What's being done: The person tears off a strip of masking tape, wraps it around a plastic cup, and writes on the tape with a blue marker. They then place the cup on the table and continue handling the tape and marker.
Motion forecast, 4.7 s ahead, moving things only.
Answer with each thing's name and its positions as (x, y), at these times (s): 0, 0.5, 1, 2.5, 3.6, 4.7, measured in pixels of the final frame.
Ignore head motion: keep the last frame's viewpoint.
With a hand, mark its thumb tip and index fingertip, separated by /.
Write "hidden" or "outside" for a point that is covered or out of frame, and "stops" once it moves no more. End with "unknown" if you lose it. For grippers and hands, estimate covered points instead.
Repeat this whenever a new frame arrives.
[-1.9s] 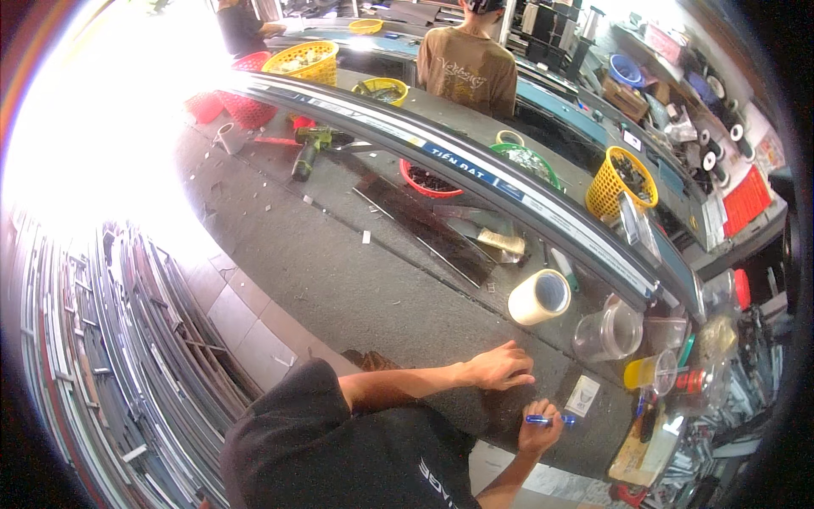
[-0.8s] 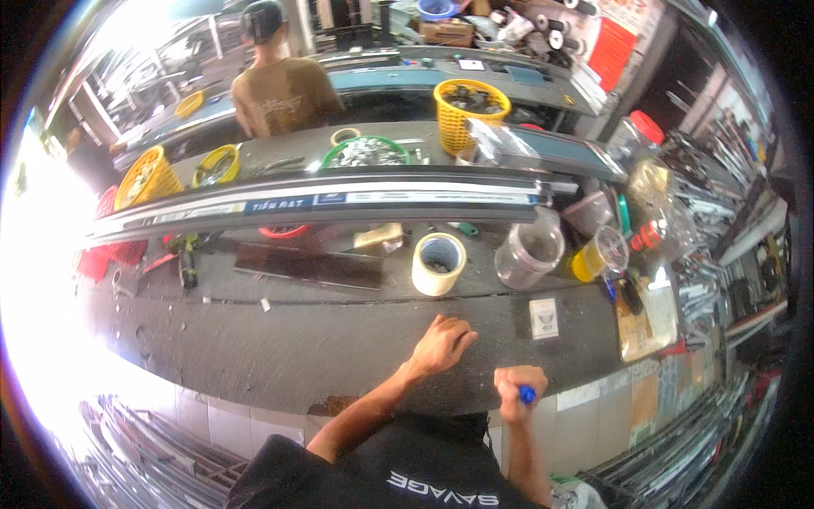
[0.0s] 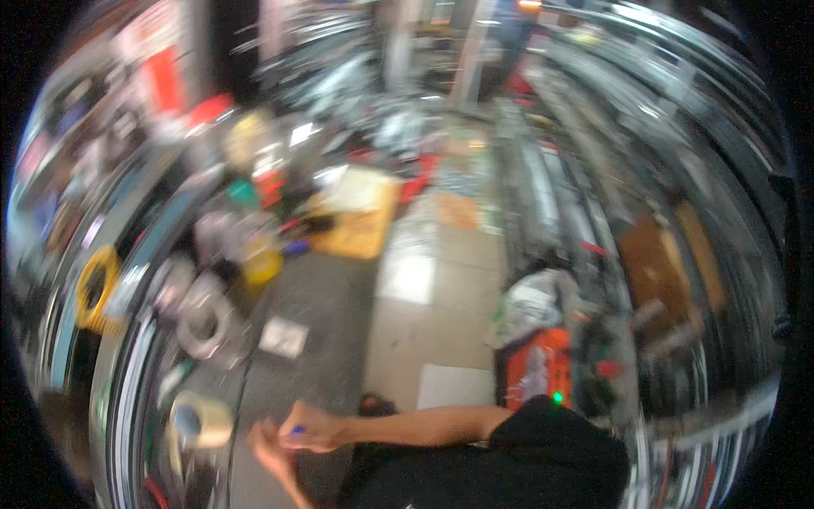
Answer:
blue and white marker: (298, 433) (292, 429) (288, 399) (276, 416) (289, 404) (299, 400)
left hand: (272, 424)/(271, 426) (260, 395)/(259, 396) (269, 377)/(267, 376) (287, 405)/(286, 400) (283, 399)/(283, 391) (481, 441)/(493, 425)
right hand: (287, 451)/(310, 441) (281, 445)/(292, 441) (275, 405)/(289, 399) (278, 430)/(277, 414) (290, 418)/(288, 400) (312, 404)/(312, 392)

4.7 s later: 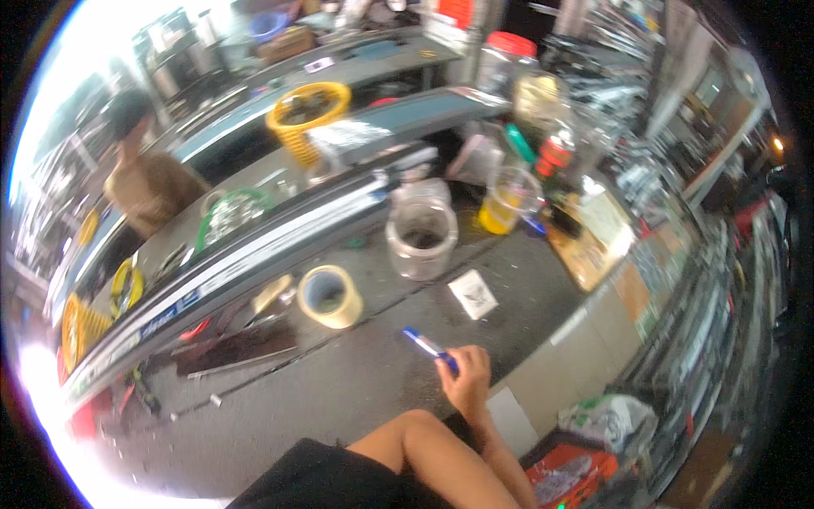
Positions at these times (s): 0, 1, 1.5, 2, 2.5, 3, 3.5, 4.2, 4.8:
blue and white marker: (431, 349) (443, 341) (442, 346) (450, 349) (459, 368) (465, 368) (460, 367) stops
left hand: outside/(561, 503) (584, 471)/(596, 461) outside outside (439, 379)/(443, 361) (428, 370)/(443, 354) (430, 369)/(438, 356) (429, 368)/(436, 354) (421, 365)/(434, 353)
right hand: (439, 361)/(449, 353) (452, 353)/(459, 346) (451, 357)/(459, 350) (453, 360)/(464, 353) (466, 360)/(470, 368) (469, 361)/(473, 380) (466, 362)/(468, 379) (462, 367)/(469, 376) (460, 367)/(469, 378)

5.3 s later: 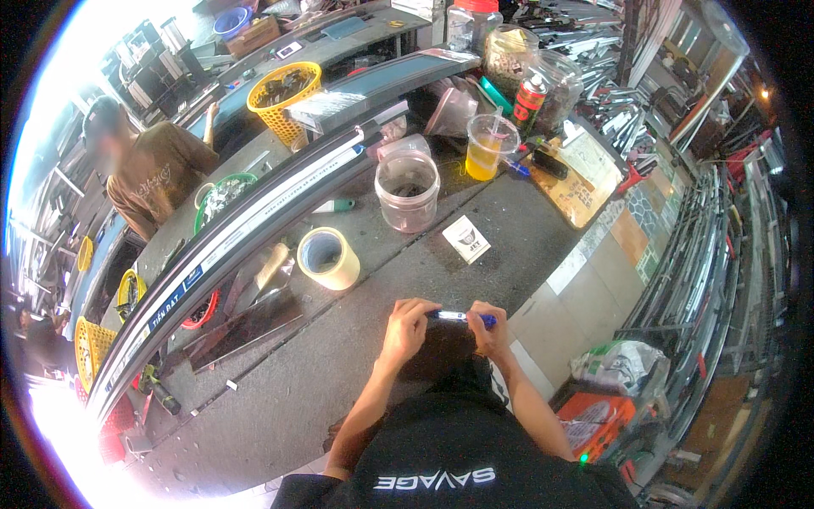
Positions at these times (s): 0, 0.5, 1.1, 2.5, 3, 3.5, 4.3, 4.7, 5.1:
left hand: (423, 316)/(437, 303) (425, 320)/(438, 300) (427, 319)/(437, 299) (447, 320)/(442, 298) (442, 311)/(441, 291) (444, 314)/(442, 291) (436, 309)/(441, 290) (441, 311)/(441, 292) (442, 312)/(441, 294)
right hand: (469, 311)/(471, 323) (471, 309)/(476, 324) (470, 307)/(479, 323) (471, 308)/(482, 321) (478, 300)/(487, 313) stops

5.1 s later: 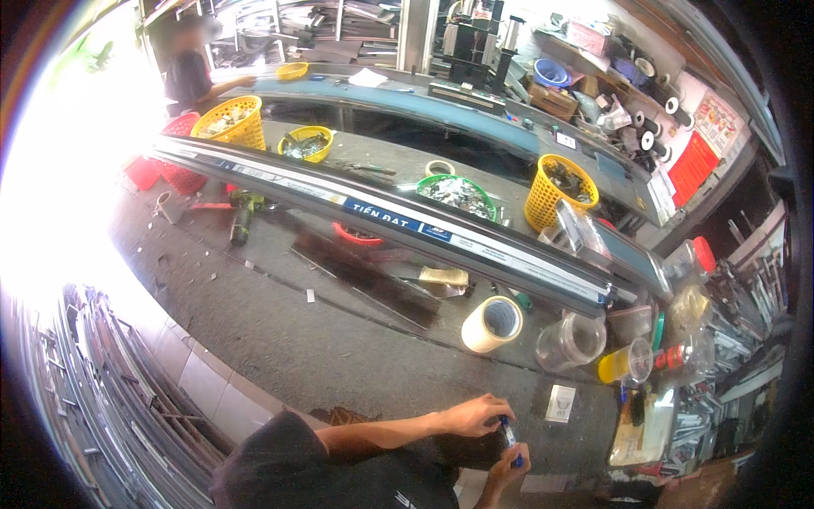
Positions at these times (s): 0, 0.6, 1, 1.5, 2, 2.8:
blue and white marker: (511, 440) (510, 432) (493, 430) stops
left hand: (495, 428)/(509, 418) outside outside unknown
right hand: (520, 445)/(509, 459) (497, 439)/(500, 444) (491, 435)/(493, 450) stops

